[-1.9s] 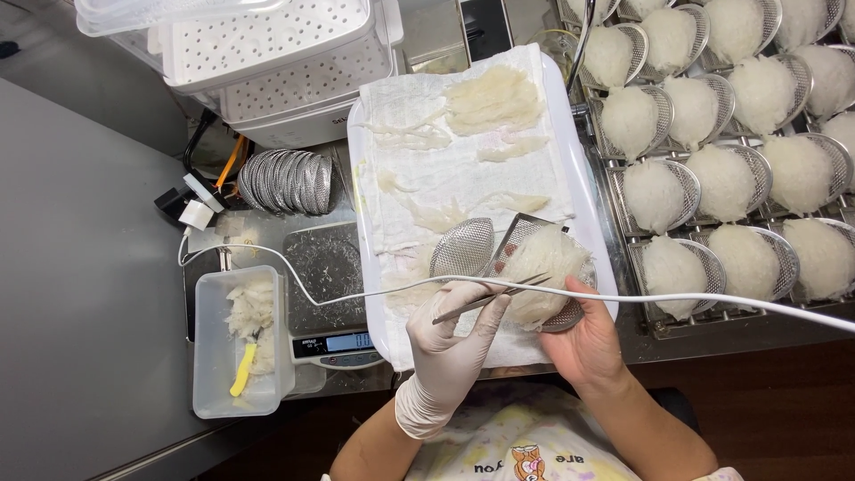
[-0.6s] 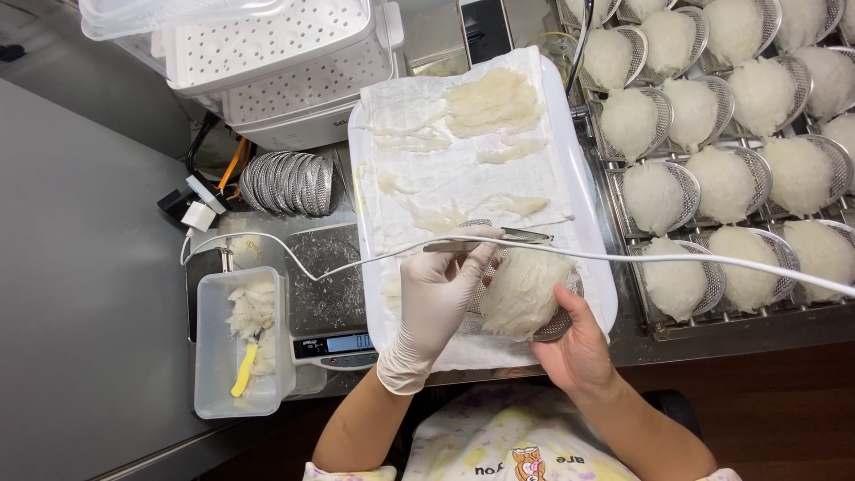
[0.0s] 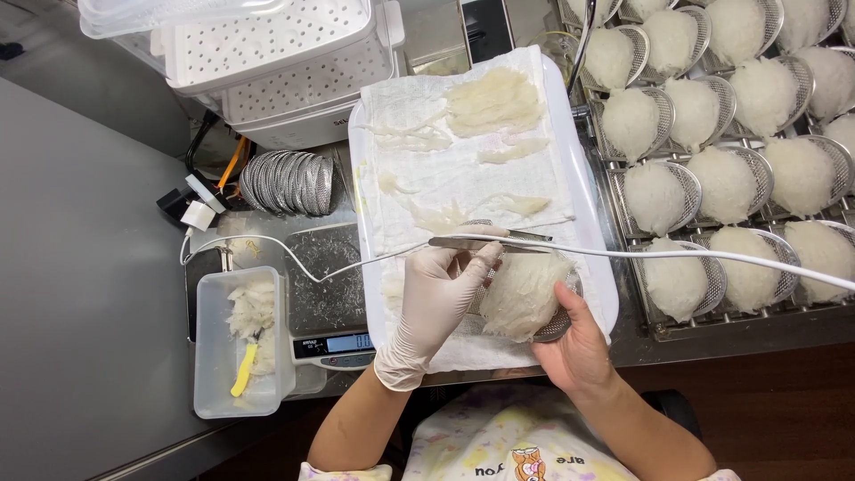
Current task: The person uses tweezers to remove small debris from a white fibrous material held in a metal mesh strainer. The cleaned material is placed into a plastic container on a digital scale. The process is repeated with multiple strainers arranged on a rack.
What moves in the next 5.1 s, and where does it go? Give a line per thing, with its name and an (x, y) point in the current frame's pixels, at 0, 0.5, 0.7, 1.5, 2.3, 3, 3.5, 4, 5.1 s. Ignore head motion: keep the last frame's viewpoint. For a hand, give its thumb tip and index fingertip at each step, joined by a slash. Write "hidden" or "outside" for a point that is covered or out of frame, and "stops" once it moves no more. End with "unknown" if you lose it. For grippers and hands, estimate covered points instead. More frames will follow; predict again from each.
metal tweezers: (490, 240) (491, 246) (491, 250) (487, 299) (474, 323) (450, 336) (461, 354) (469, 354) (461, 348)
mesh strainer with white fibrous material: (526, 290) (527, 292) (529, 290) (540, 278) (539, 277) (550, 270) (554, 270) stops
left hand: (501, 250)/(504, 241) (506, 249)/(510, 244) (501, 259)/(500, 247) (493, 303)/(493, 298) (482, 321)/(484, 309) (458, 331)/(460, 321) (467, 347)/(473, 336) (473, 348)/(484, 338) (469, 341)/(471, 330)
right hand: (560, 282)/(533, 258) (561, 284)/(532, 262) (563, 284)/(535, 259) (564, 278)/(539, 257) (556, 284)/(550, 272) (554, 284)/(561, 258) (561, 280)/(554, 299) (563, 279)/(562, 251) (565, 283)/(570, 262)

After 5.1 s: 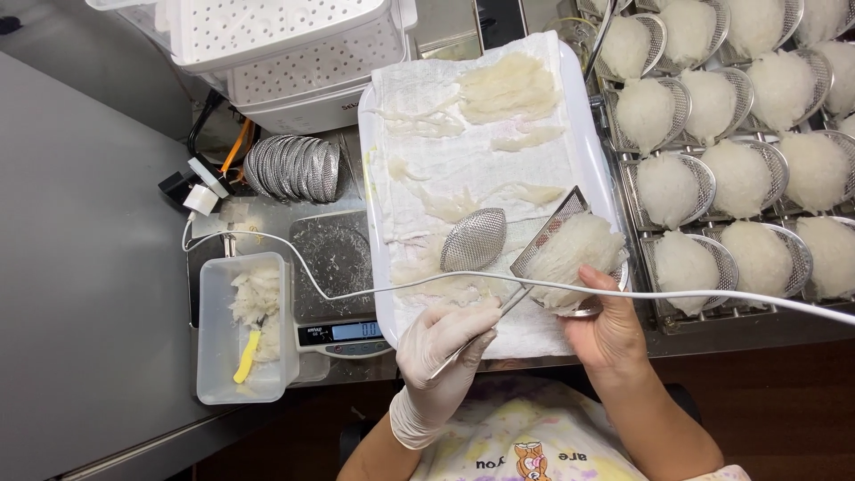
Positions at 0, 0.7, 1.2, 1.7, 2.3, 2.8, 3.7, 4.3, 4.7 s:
metal tweezers: (481, 331) (509, 332) (501, 328) (502, 329) (486, 326) (420, 313) (448, 286) (492, 260) (486, 252)
mesh strainer with white fibrous material: (573, 257) (562, 254) (557, 254) (563, 252) (568, 251) (637, 235) (642, 212) (650, 220) (649, 226)
left hand: (489, 325)/(491, 313) (519, 331)/(526, 320) (512, 327)/(517, 314) (509, 328)/(514, 317) (491, 324)/(496, 312) (427, 310)/(431, 298) (461, 288)/(460, 266) (503, 259)/(509, 237) (490, 254)/(494, 244)
right hand: (580, 270)/(584, 250) (605, 255)/(571, 231) (575, 270)/(566, 246) (578, 276)/(564, 244) (594, 265)/(580, 233) (672, 247)/(655, 207) (683, 223)/(665, 179) (689, 234)/(673, 197) (688, 238)/(674, 203)

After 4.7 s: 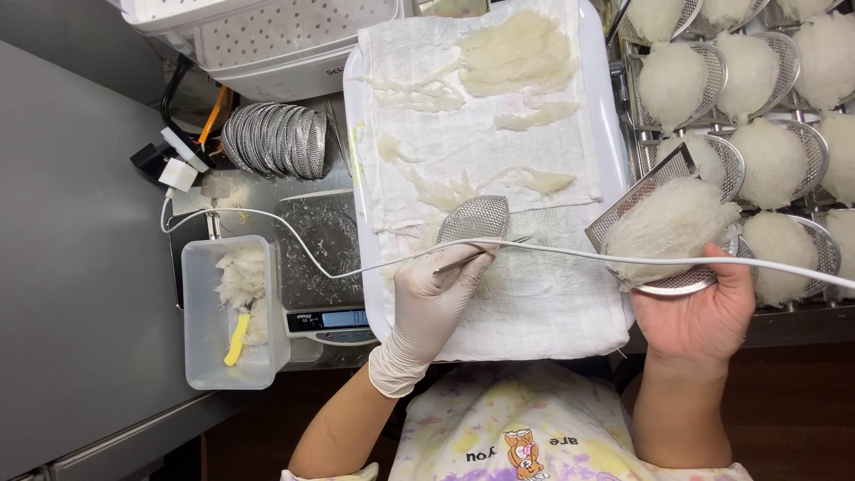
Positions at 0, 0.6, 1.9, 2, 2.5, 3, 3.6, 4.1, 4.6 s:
metal tweezers: (482, 254) (489, 273) (454, 339) (436, 331) (389, 240) (408, 216) (400, 257) (408, 325) (400, 349)
mesh strainer with white fibrous material: (667, 226) (687, 226) (626, 251) (639, 255) (654, 253) (658, 247) (634, 241) (634, 243) (618, 249)
empty leaf-shaped mesh mold: (476, 222) (476, 222) (476, 222) (476, 222) (477, 232) (489, 212) (452, 148) stops
left hand: (487, 256)/(492, 245) (490, 273)/(502, 260) (458, 355)/(464, 329) (441, 336)/(441, 326) (389, 243)/(396, 228) (406, 211)/(427, 202) (406, 262)/(409, 244) (416, 325)/(416, 311) (406, 350)/(408, 337)
right hand: (710, 244)/(698, 200) (733, 247)/(721, 198) (672, 265)/(640, 223) (688, 269)/(665, 221) (699, 262)/(689, 207) (703, 259)/(692, 206) (682, 257)/(672, 199) (681, 259)/(664, 204) (662, 263)/(649, 211)

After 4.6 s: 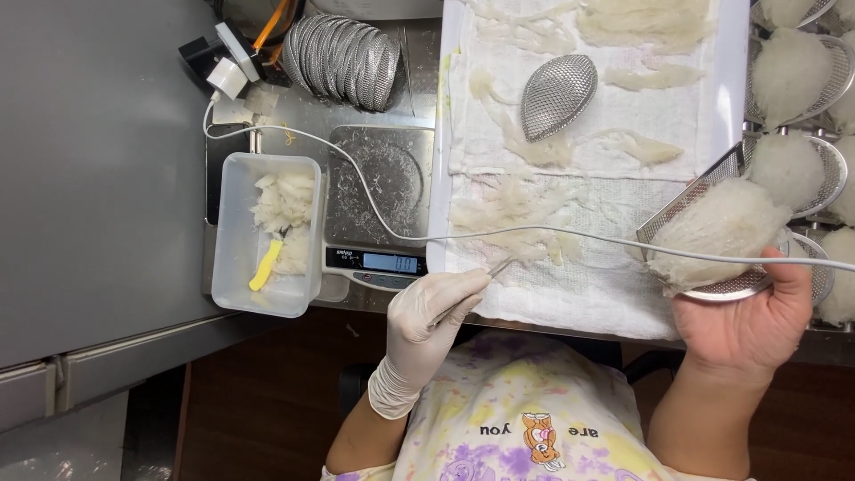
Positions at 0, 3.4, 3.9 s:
metal tweezers: (470, 293) (290, 327) (585, 293)
mesh strainer with white fibrous material: (716, 230) (715, 222) (803, 252)
left hand: (475, 295)/(482, 281) (280, 333)/(309, 316) (585, 305)/(599, 291)
right hand: (773, 248)/(759, 195) (765, 226)/(752, 166) outside/(846, 212)

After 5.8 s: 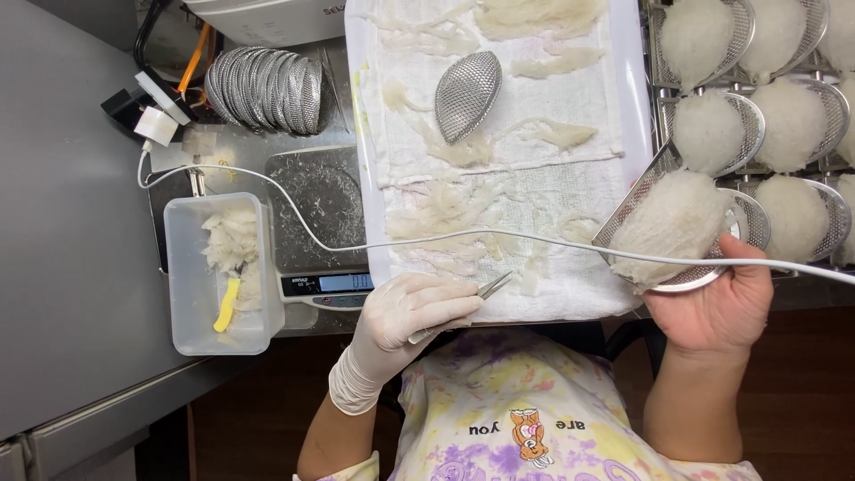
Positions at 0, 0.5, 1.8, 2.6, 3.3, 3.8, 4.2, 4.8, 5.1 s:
metal tweezers: (462, 307) (472, 301) (444, 271) (542, 289) (556, 257) (552, 252) (530, 314) (533, 267) (550, 257)
mesh strainer with white fibrous material: (668, 224) (666, 228) (651, 216) (606, 229) (590, 233) (586, 237) (579, 226) stops
left hand: (462, 320)/(477, 304) (454, 312)/(486, 300) (443, 271)/(456, 261) (558, 300)/(557, 281) (561, 264)/(556, 252) (555, 263)/(551, 249) (539, 312)/(550, 295) (536, 274)/(536, 256) (552, 264)/(547, 253)
right hand: (724, 235)/(694, 188) (724, 232)/(698, 189) (709, 219)/(670, 176) (649, 236)/(617, 197) (605, 256)/(594, 219) (592, 257)/(588, 225) (625, 232)/(590, 199) (615, 238)/(586, 207) (611, 242)/(586, 209)

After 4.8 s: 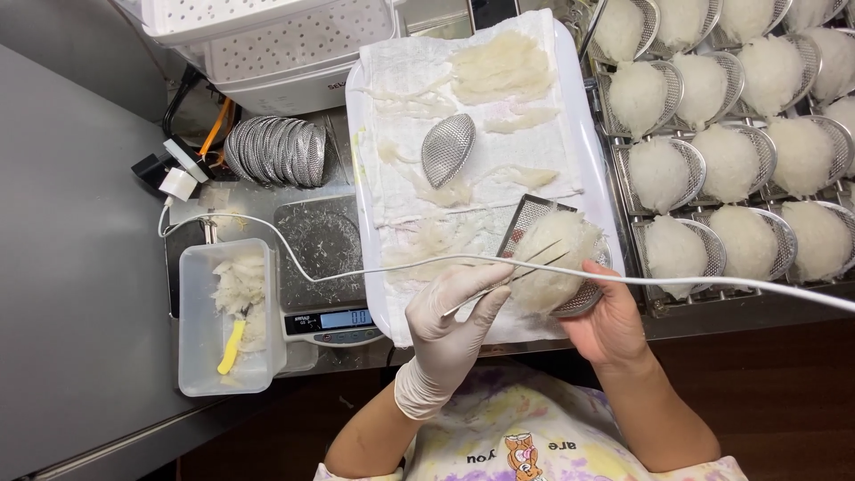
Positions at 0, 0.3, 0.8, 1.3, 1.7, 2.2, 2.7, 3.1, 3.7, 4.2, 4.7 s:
metal tweezers: (505, 281) (520, 272) (467, 324) (418, 314) (399, 318) (420, 333) (421, 338) (419, 347) (410, 342) (426, 334) (554, 250)
mesh strainer with white fibrous material: (552, 258) (551, 258) (590, 236) (625, 225) (602, 230) (594, 233) (536, 261) (513, 255) (511, 259) (536, 253) (612, 280)
left hand: (509, 287)/(506, 270) (523, 279)/(516, 268) (455, 337)/(467, 322) (422, 318)/(427, 297) (405, 320)/(402, 307) (424, 336)/(427, 325) (426, 343)/(428, 333) (423, 351)/(425, 340) (406, 347)/(414, 337) (422, 336)/(433, 328) (547, 254)/(565, 243)
right hand: (585, 263)/(560, 237) (584, 267)/(560, 240) (643, 231)/(606, 201) (683, 226)/(643, 184) (653, 228)/(626, 189) (646, 234)/(613, 193) (579, 248)/(546, 222) (546, 251)/(527, 218) (543, 250)/(513, 222) (578, 239)/(546, 218) (662, 261)/(615, 235)

